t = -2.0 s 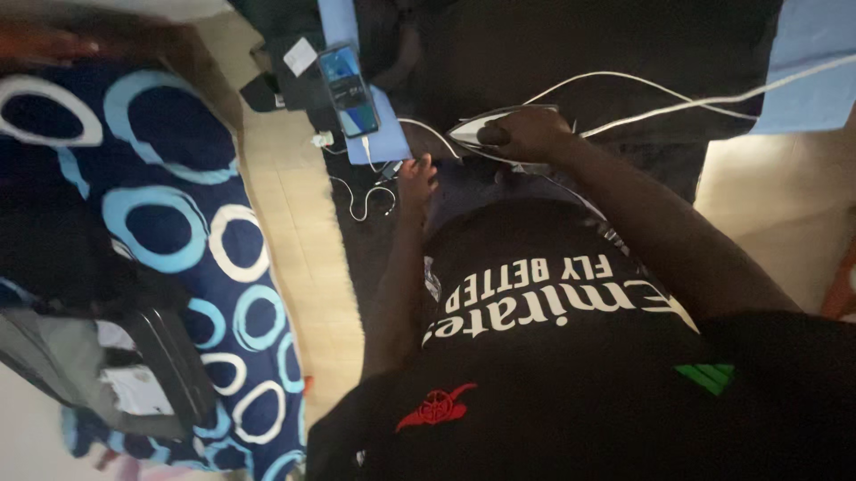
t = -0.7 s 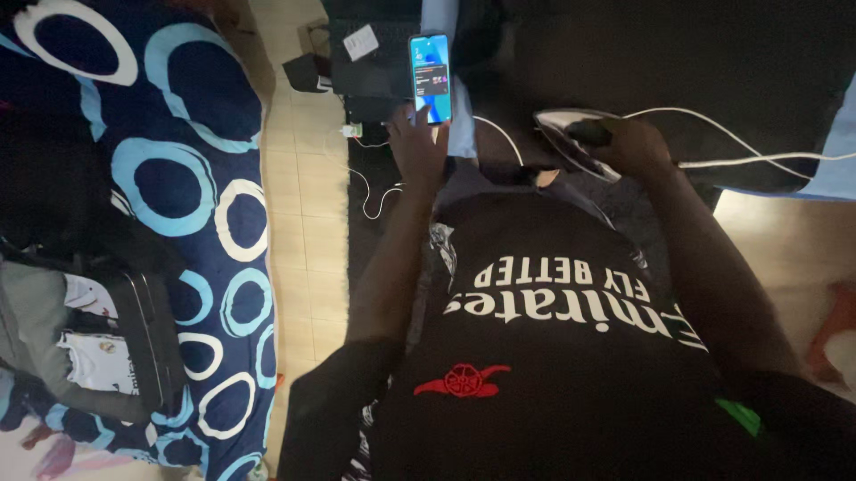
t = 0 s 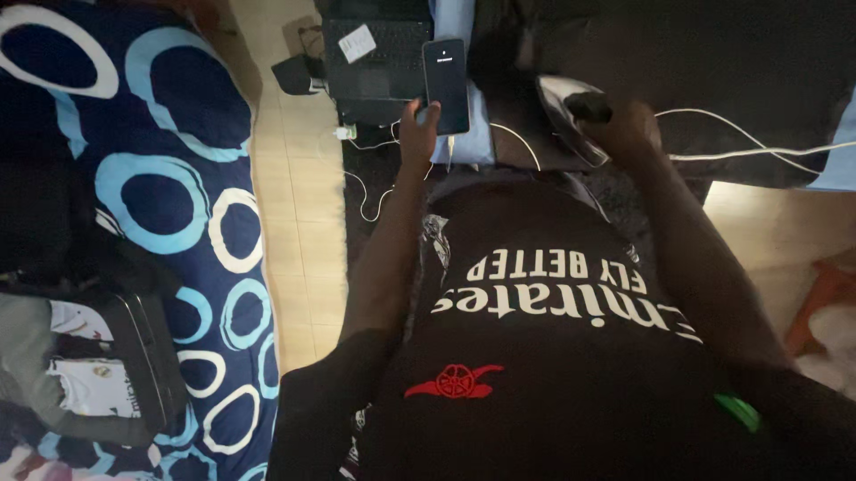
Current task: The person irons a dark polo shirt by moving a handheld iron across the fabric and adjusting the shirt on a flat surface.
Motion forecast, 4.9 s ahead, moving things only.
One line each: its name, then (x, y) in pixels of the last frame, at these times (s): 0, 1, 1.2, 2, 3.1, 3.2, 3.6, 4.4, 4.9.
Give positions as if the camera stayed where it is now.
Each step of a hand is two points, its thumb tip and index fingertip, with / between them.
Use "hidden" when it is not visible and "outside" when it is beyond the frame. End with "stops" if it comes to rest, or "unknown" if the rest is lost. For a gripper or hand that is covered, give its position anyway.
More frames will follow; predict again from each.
white and black clothes iron: (580, 116) (571, 125) (571, 123) (574, 122) (578, 113) (577, 109) (582, 93) stops
black smartphone: (445, 87) (437, 104) (437, 102) (440, 100) (438, 106) stops
left hand: (436, 104)/(417, 101) (439, 120)/(425, 104) (440, 123)/(424, 106) (444, 135)/(428, 110) (488, 109)/(487, 101) (527, 125)/(523, 119) (541, 145)/(533, 108) (465, 150)/(444, 121) (426, 157)/(398, 148)
right hand: (585, 130)/(603, 122) (563, 138)/(572, 120) (564, 136)/(572, 117) (565, 135)/(576, 113) (566, 124)/(570, 97) (571, 125)/(574, 99) (573, 108)/(593, 73) (578, 110)/(597, 80) (583, 106)/(603, 80)

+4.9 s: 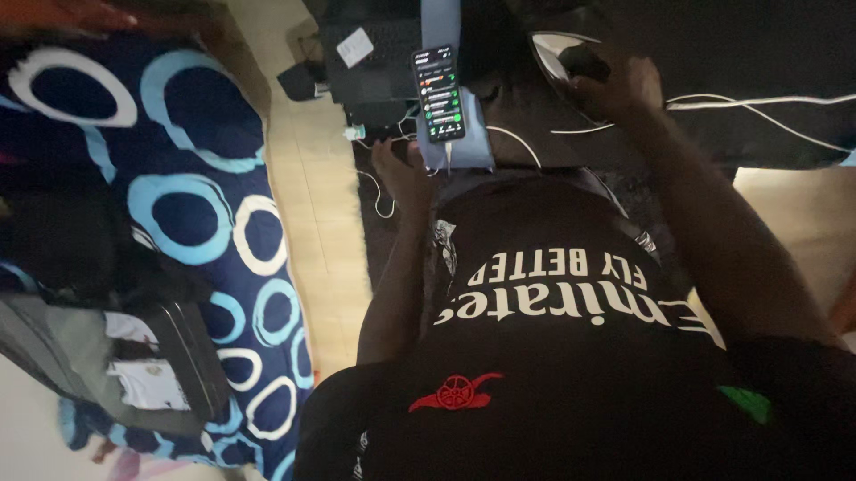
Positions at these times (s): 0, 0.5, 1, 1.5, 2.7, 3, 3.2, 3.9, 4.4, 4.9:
white and black clothes iron: (575, 67) (592, 48) (557, 94) (553, 93) (574, 89) (574, 91) (573, 94) (694, 1) (677, 19) hidden
left hand: (417, 145)/(389, 137) (426, 191)/(423, 193) (445, 161)/(417, 149) (451, 167)/(418, 158) (430, 166)/(416, 162) (432, 166)/(418, 161) (433, 168)/(418, 161) (430, 160)/(418, 158) (437, 144)/(427, 150) (438, 154)/(428, 153)
right hand: (575, 85)/(596, 55) (590, 64)/(611, 47) (562, 103)/(574, 65) (552, 103)/(565, 76) (573, 107)/(572, 80) (571, 105)/(574, 80) (582, 100)/(583, 80) (726, 2)/outside (655, 107)/(649, 102) (420, 37)/(428, 22)

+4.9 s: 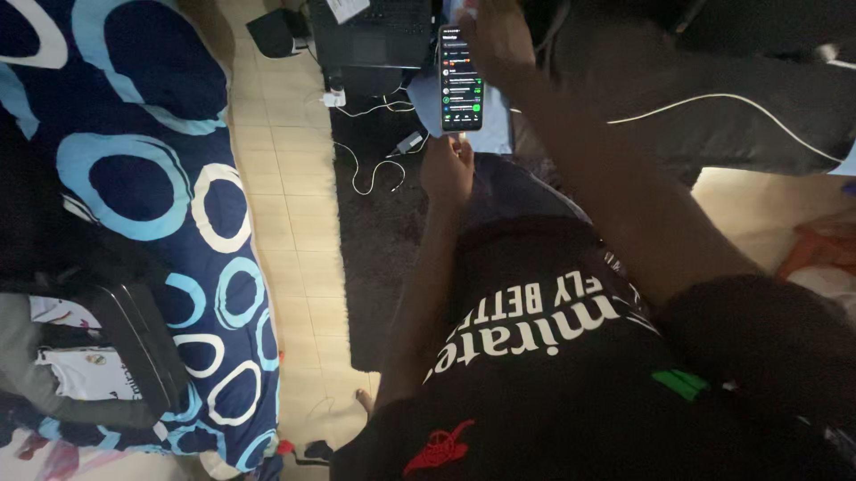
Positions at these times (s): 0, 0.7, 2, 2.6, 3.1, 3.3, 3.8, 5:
left hand: (467, 143)/(455, 141) (463, 145)/(452, 144) (434, 151)/(425, 152) (434, 144)/(428, 143) (434, 123)/(426, 119) (423, 111)/(415, 106) (424, 144)/(418, 142) (564, 186)/(560, 151)
right hand: (463, 13)/outside (478, 31)/(472, 20) (490, 117)/(502, 72) (490, 182)/(490, 159) (566, 187)/(578, 181) (645, 163)/(645, 159) (765, 83)/(779, 68) (621, 113)/(637, 92)

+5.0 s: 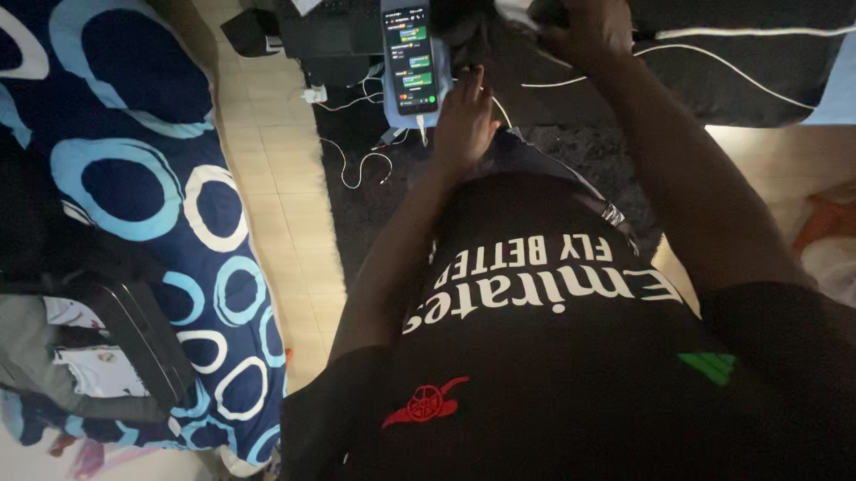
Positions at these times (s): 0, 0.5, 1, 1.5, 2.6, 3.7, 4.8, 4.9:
white and black clothes iron: (546, 16) (558, 28) (656, 3) hidden hidden hidden hidden hidden
left hand: (498, 126)/(487, 87) (497, 131)/(487, 95) (490, 132)/(479, 96) (483, 122)/(473, 97) (418, 93)/(387, 84) (406, 102)/(402, 76) (410, 108)/(401, 73) (410, 108)/(401, 73)
right hand: (538, 32)/(552, 7) (550, 40)/(563, 27) (658, 11)/outside unknown

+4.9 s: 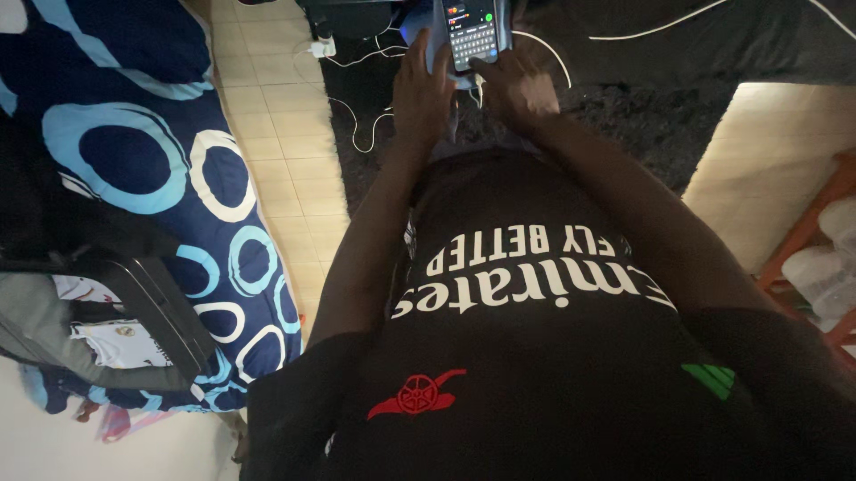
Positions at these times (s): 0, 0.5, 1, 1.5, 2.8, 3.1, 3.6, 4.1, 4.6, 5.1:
left hand: (452, 81)/(446, 41) (452, 84)/(447, 40) (453, 84)/(446, 42) (453, 78)/(446, 37) (458, 69)/(444, 63) (430, 49)/(435, 60) (592, 123)/outside (620, 235)/(649, 101) outside outside
right hand: (484, 86)/(469, 60) (487, 75)/(478, 39) (489, 67)/(489, 28) (497, 93)/(488, 70) (576, 101)/(583, 107) (692, 113)/(692, 110) (826, 151)/(835, 142) outside outside (795, 85)/outside

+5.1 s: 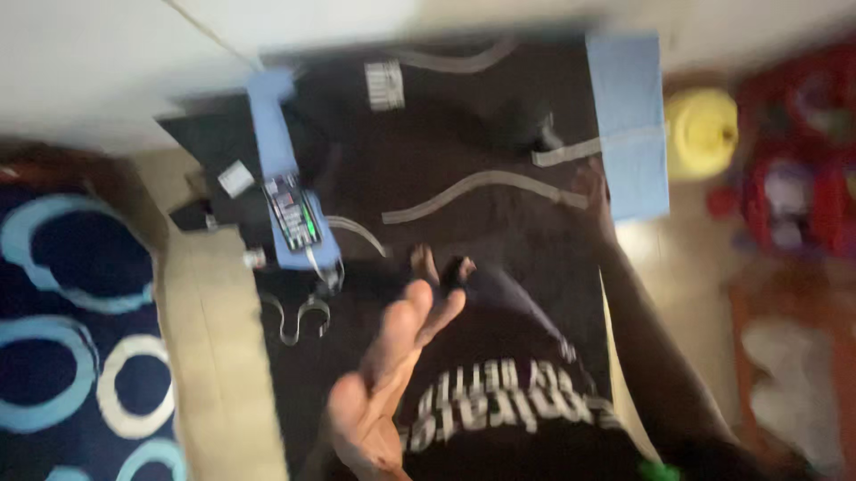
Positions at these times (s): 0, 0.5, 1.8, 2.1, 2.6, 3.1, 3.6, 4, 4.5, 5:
white and black clothes iron: (548, 139) (539, 145) (510, 223) (497, 221) (521, 196) (510, 209) (604, 212) (606, 161) (484, 143) (527, 167)
left hand: outside/(329, 374) (411, 269)/(350, 219) (371, 243)/(375, 243) (365, 225)/(351, 236) (349, 240)/(351, 249) (350, 238)/(341, 248) (345, 238)/(333, 245) (423, 249)/(414, 239) (418, 245)/(424, 247) (434, 253)/(412, 239)
right hand: (560, 195)/(592, 160) (512, 160)/(527, 137) (525, 235)/(520, 223) (519, 234)/(520, 218) (529, 212)/(530, 203) (494, 227)/(488, 208) (563, 228)/(565, 216) (577, 183)/(575, 169) (482, 156)/(471, 133) (533, 187)/(526, 164)

